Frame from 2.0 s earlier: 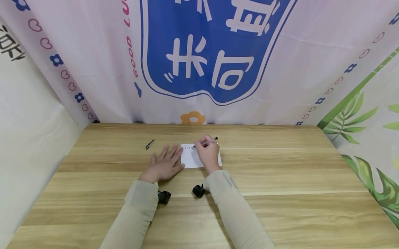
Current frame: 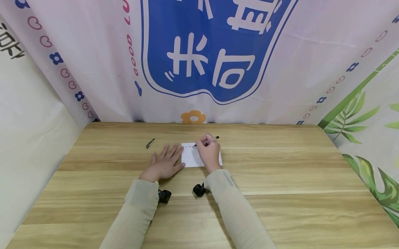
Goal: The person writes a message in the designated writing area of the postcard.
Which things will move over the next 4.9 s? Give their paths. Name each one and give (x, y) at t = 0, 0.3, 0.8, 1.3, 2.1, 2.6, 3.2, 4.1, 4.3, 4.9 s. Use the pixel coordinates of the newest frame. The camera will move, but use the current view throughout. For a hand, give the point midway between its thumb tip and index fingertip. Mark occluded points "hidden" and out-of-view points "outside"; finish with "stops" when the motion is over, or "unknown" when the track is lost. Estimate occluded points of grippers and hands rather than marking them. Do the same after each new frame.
clear pen with black grip: (206, 142) (205, 142) (206, 142) (207, 141) (215, 141) (226, 143) (227, 147) stops
right hand: (193, 142) (193, 143) (193, 143) (195, 142) (202, 139) (214, 141) (214, 145) stops

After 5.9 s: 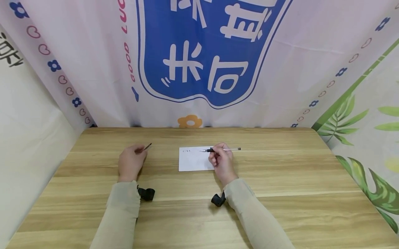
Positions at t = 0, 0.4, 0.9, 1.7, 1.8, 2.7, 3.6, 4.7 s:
clear pen with black grip: (221, 150) (221, 150) (220, 150) (221, 149) (221, 149) (220, 150) (213, 151) (213, 151)
pen cap with black clip: (147, 147) (147, 148) (148, 149) (156, 146) (159, 146) (181, 153) (189, 156) (193, 153)
left hand: (140, 149) (142, 150) (141, 150) (147, 147) (150, 147) (170, 154) (178, 156) (183, 153)
right hand: (209, 149) (208, 149) (208, 149) (207, 149) (207, 149) (207, 149) (200, 150) (199, 150)

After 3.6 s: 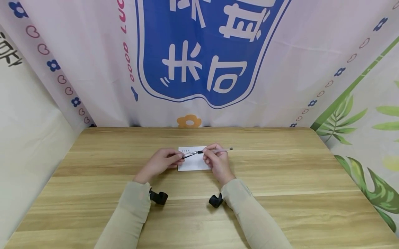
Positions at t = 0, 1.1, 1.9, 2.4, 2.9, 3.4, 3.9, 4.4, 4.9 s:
clear pen with black grip: (213, 151) (212, 151) (211, 151) (210, 151) (204, 155) (199, 159) (196, 161) (198, 161) (203, 157)
pen cap with black clip: (188, 156) (193, 153) (193, 153) (192, 152) (186, 148) (184, 147) (184, 146) (186, 145) (193, 141)
left hand: (178, 156) (183, 152) (183, 153) (182, 150) (176, 144) (175, 143) stops
right hand: (199, 150) (199, 150) (199, 151) (197, 151) (191, 153) (190, 152) (188, 154) (189, 154) (195, 151)

